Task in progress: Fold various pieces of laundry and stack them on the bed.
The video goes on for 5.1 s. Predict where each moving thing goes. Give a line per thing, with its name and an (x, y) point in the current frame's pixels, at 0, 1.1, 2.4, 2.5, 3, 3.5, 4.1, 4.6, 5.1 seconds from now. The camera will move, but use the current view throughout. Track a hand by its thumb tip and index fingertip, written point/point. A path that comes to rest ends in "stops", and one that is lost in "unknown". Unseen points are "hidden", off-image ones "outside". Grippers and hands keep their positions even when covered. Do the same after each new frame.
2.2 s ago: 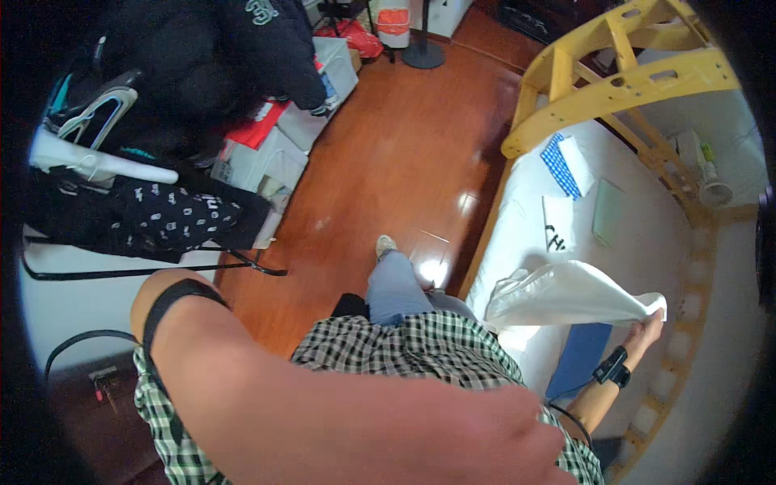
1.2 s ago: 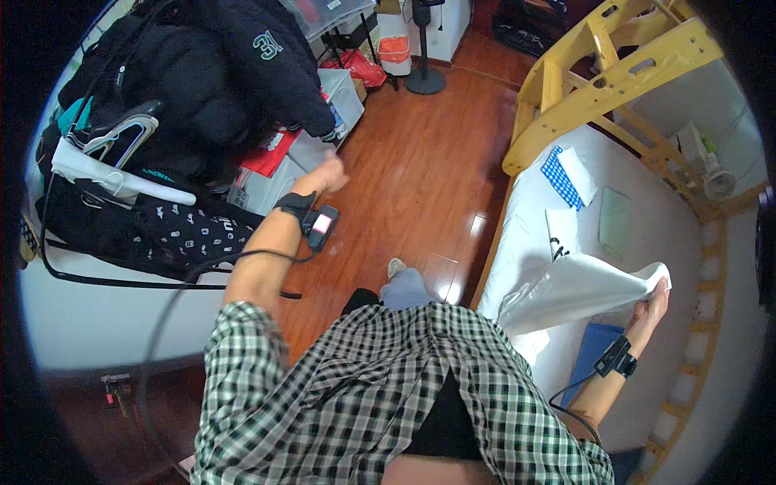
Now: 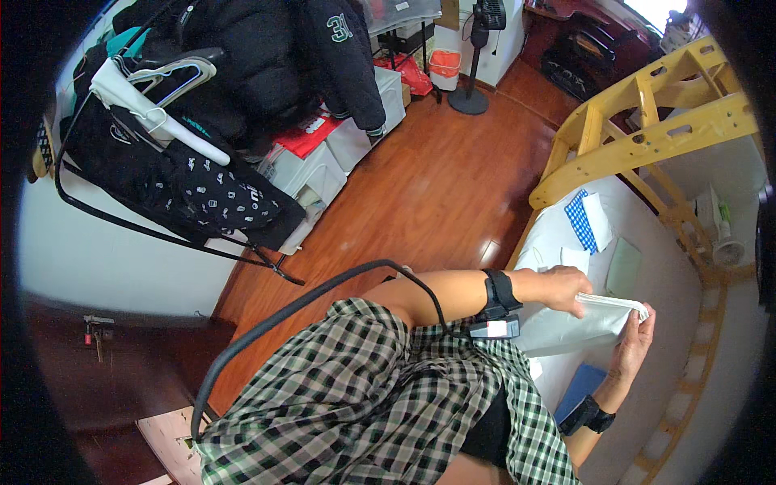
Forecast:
white satin shirt: (575, 327) (628, 336) (735, 313) (744, 317) hidden hidden (665, 445) hidden hidden
left hand: (578, 314)/(579, 299) (603, 296)/(615, 290) unknown
right hand: (635, 307)/(637, 300) (683, 336)/(686, 331) unknown

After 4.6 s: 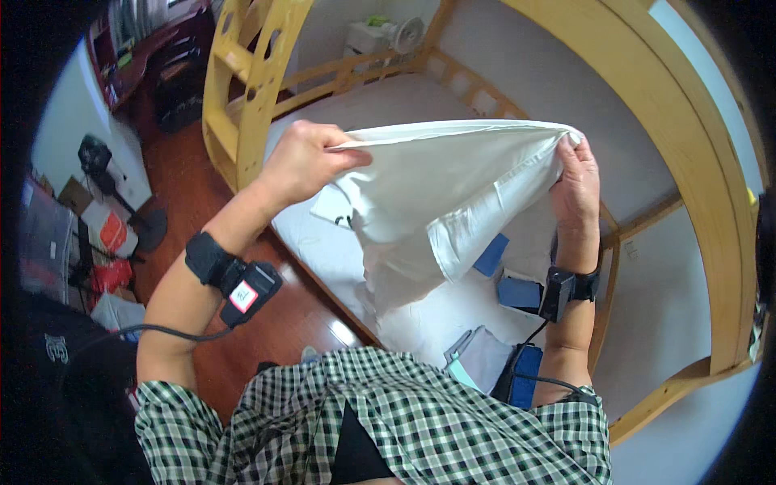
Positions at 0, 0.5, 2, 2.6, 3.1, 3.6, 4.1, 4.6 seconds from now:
white satin shirt: (443, 194) (454, 163) (342, 208) (333, 219) (341, 222) (350, 218) (332, 203) (302, 179)
left hand: (357, 163)/(350, 159) (394, 140)/(400, 133) (323, 173)/(331, 177) (304, 215)/(318, 215) (319, 211)/(336, 212) (321, 234)/(320, 220) (304, 68)/(313, 63) (277, 69)/(272, 64)
right hand: (560, 135)/(553, 127) (607, 145)/(603, 132) (393, 136)/(394, 135) (379, 147)/(387, 144) (387, 139)/(386, 143) (409, 142)/(408, 142) (485, 184)/(485, 175) (454, 155)/(454, 154)

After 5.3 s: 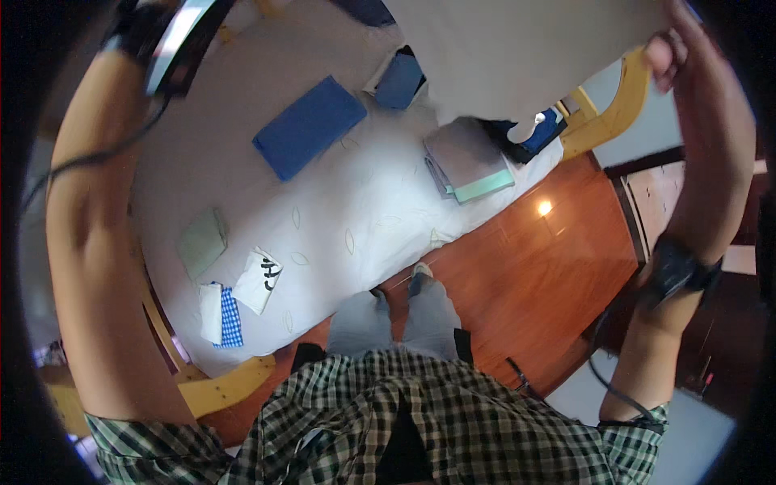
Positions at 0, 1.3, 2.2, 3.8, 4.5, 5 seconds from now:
white satin shirt: (515, 51) (336, 226) (354, 231) (353, 244) (358, 240) (352, 225)
right hand: (646, 16)/(626, 5) (412, 207)/(426, 203) (415, 232)/(429, 239) (427, 240)/(438, 236) (446, 246)/(452, 242) (403, 195)/(401, 213)

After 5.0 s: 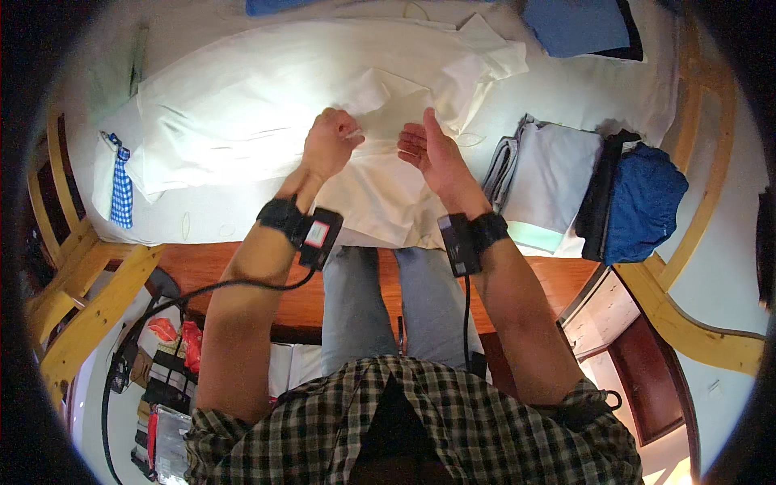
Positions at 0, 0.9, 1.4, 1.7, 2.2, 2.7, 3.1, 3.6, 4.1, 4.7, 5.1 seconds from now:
white satin shirt: (321, 97) (308, 116) (320, 111) (316, 101) (306, 94) (314, 105) (330, 108) (362, 109) (274, 91) (297, 111) (303, 112)
left hand: (356, 138)/(348, 129) (327, 222)/(326, 218) (335, 191)/(319, 184) (346, 202)/(337, 196) (308, 116)/(322, 130) (387, 162)/(388, 134) (435, 165)/(444, 145) (403, 157)/(395, 145) (226, 149)/(288, 114) (260, 138)/(265, 152) (255, 115)/(248, 128)
right hand: (428, 108)/(405, 125) (421, 184)/(418, 179) (406, 203)/(421, 203) (398, 210)/(408, 210) (455, 112)/(457, 118) (471, 86)/(482, 82) (530, 77)/(533, 75) (569, 110)/(577, 100) (262, 153)/(275, 116) (360, 202)/(346, 166) (362, 189)/(354, 171)

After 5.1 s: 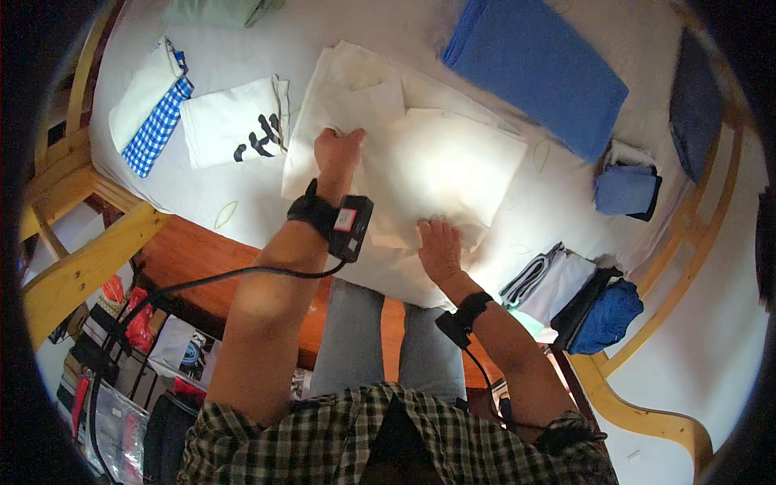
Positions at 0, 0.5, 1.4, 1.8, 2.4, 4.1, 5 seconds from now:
white satin shirt: (406, 148) (398, 155) (428, 164) (403, 166) (428, 197) (400, 217) (416, 175)
left hand: (366, 127)/(344, 132) (358, 164)/(325, 158) (407, 107)/(395, 84) (445, 257)/(453, 229) (472, 267)/(482, 253) (410, 217)/(409, 223) (370, 185)/(354, 167)
right hand: (422, 239)/(421, 221) (451, 209)/(470, 195) (463, 229)/(460, 229) (465, 229)/(461, 232) (537, 181)/(540, 172) (463, 143)/(489, 122) (504, 209)/(517, 203)

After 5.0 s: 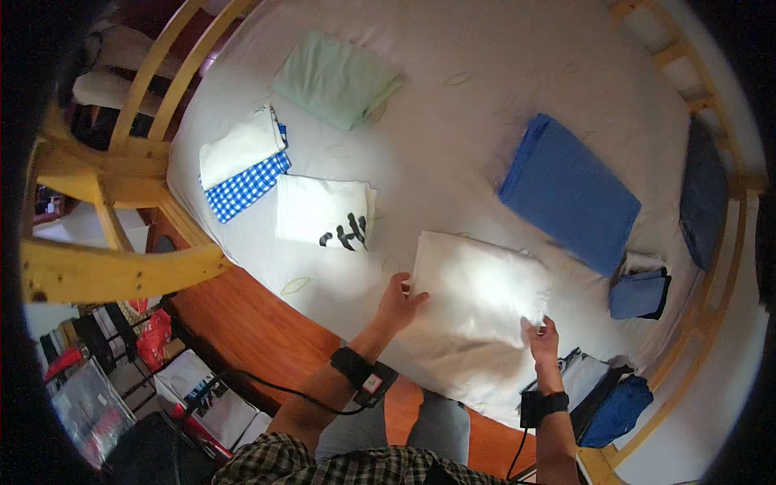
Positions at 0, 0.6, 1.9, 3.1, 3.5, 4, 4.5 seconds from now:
white satin shirt: (479, 289) (332, 178) stops
folded white garment with small blue print: (240, 147) (240, 147) (240, 147) (236, 167) (251, 158) (246, 147) (277, 163)
left hand: (427, 290)/(413, 273) (323, 206)/(325, 208) (333, 212)/(335, 219) (224, 197)/(225, 208) (237, 191)/(238, 204) (234, 178)/(240, 194) (250, 163)/(244, 149)
right hand: (530, 320)/(542, 315) (364, 101)/(372, 107) (397, 93)/(429, 91) (281, 161)/(306, 154) (269, 160)/(282, 165) (271, 156)/(290, 150) (410, 193)/(414, 193)

